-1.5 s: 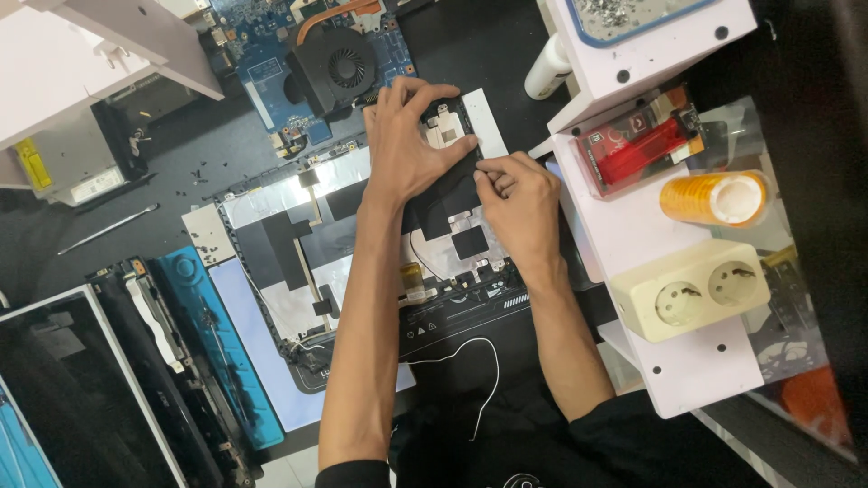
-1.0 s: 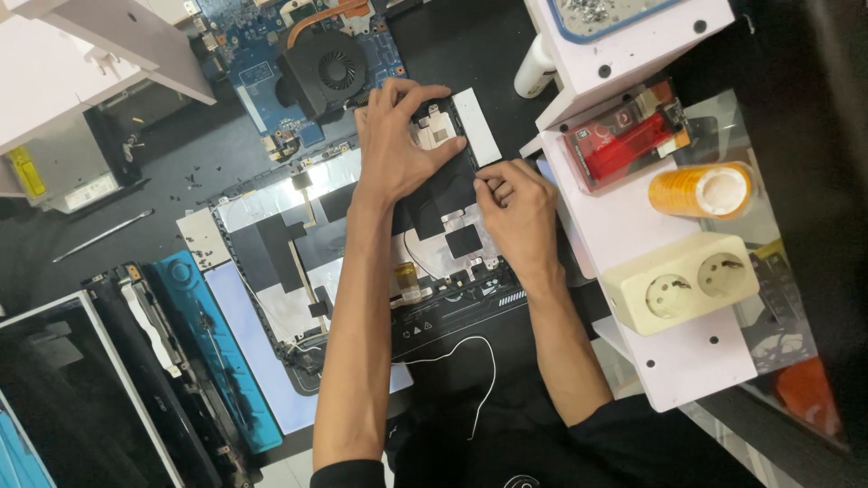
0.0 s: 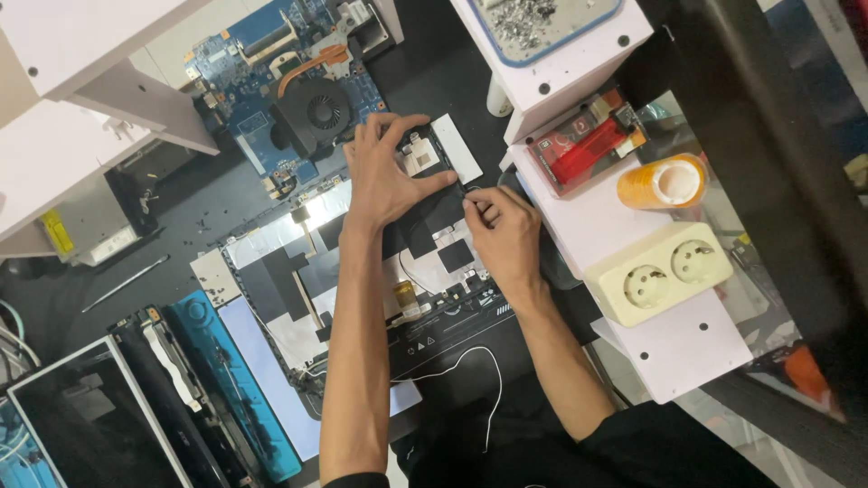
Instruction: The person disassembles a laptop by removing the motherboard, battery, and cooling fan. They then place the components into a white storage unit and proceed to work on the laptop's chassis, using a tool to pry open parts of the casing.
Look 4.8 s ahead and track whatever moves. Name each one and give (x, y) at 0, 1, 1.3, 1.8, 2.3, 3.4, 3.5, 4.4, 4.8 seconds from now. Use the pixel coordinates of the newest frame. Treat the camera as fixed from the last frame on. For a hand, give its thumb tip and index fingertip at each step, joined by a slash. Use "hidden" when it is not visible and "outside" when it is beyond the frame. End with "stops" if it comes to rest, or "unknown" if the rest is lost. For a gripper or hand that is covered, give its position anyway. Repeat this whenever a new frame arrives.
thin black antenna cable: (464, 197) (474, 210) (475, 210) (481, 215) (482, 217) (484, 211) (486, 209) (483, 217) (482, 223)
left hand: (453, 179)/(426, 122) (464, 189)/(433, 121) (457, 213)/(437, 197) (432, 253)/(424, 252) (413, 265)/(409, 270) (462, 234)/(468, 191) (461, 233)/(470, 193) (460, 237)/(469, 193) (457, 249)/(472, 204)
right hand: (470, 201)/(471, 197) (480, 224)/(480, 211) (482, 224)/(483, 211) (487, 224)/(487, 210) (488, 225)/(487, 213) (495, 218)/(496, 205) (496, 217)/(496, 204) (494, 227)/(494, 214) (488, 234)/(487, 222)

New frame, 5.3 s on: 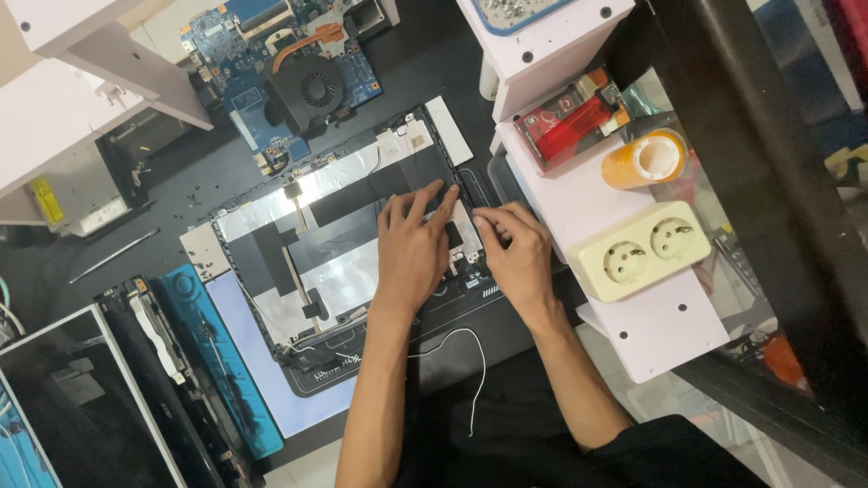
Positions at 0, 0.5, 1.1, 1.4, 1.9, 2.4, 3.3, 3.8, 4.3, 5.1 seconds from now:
thin black antenna cable: (471, 213) (474, 219) (473, 227) (486, 233) (482, 238) (485, 239) (491, 259) (491, 262) (491, 259) (498, 261)
left hand: (437, 233)/(454, 186) (436, 241)/(464, 196) (443, 247)/(465, 208) (441, 248)/(466, 209) (442, 253)/(473, 219) (444, 249)/(469, 215) (454, 259)/(480, 232) (455, 259)/(480, 233) (484, 244)/(481, 236) (482, 250)/(479, 241)
right hand: (478, 219)/(478, 208) (482, 226)/(483, 215) (478, 237)/(476, 222) (494, 241)/(494, 227) (489, 247)/(488, 234) (494, 246)/(493, 236) (498, 267)/(498, 253) (500, 275)/(498, 255) (504, 272)/(498, 255) (510, 268)/(506, 258)

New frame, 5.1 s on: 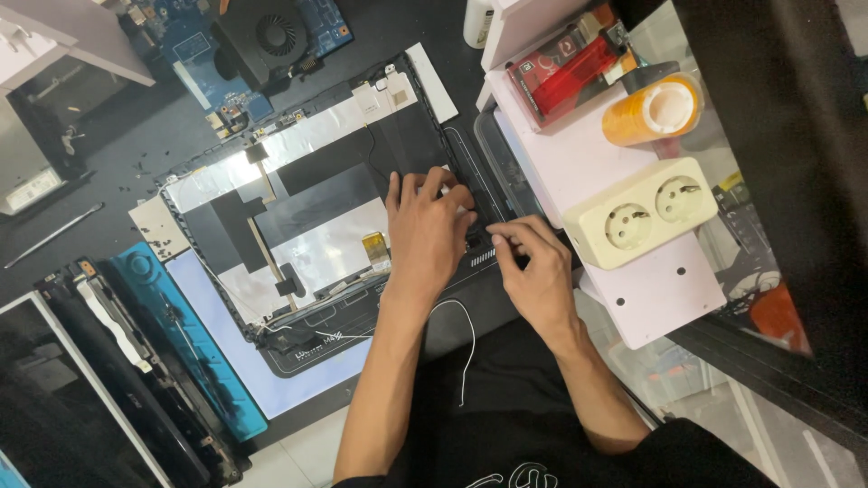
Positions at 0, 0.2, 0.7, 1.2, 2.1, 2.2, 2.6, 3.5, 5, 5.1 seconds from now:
thin black antenna cable: (486, 230) (486, 233) (484, 232) (489, 230) (475, 238) (475, 238) (472, 233) (466, 231) (454, 229) (453, 229)
left hand: (469, 218)/(465, 209) (467, 218)/(466, 209) (474, 223)/(467, 209) (471, 226)/(464, 206) (474, 280)/(465, 256) (471, 283)/(464, 268) (480, 289)/(470, 287) (470, 275)/(462, 275) (463, 286)/(465, 290) (466, 283)/(467, 290)
right hand: (498, 238)/(494, 226) (497, 240)/(492, 228) (500, 241)/(491, 228) (502, 236)/(497, 226) (487, 242)/(483, 227) (485, 241)/(483, 228) (482, 237)/(483, 223) (476, 236)/(472, 217) (458, 219)/(465, 209) (456, 216)/(465, 213)

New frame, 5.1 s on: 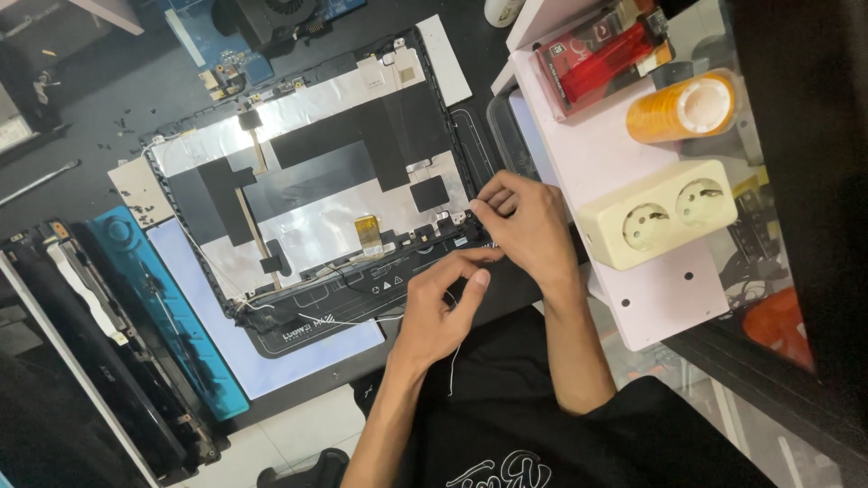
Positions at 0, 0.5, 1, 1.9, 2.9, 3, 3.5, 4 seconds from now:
left hand: (484, 274)/(483, 280) (522, 296)/(522, 277) (470, 277)/(464, 279) (493, 249)/(489, 225) (462, 220)/(463, 218) (462, 219)/(463, 219) (464, 217)/(463, 215) (472, 211)/(473, 207)
right hand: (474, 203)/(483, 199) (472, 204)/(481, 199) (478, 204)/(466, 193) (482, 206)/(467, 191) (479, 202)/(475, 186) stops

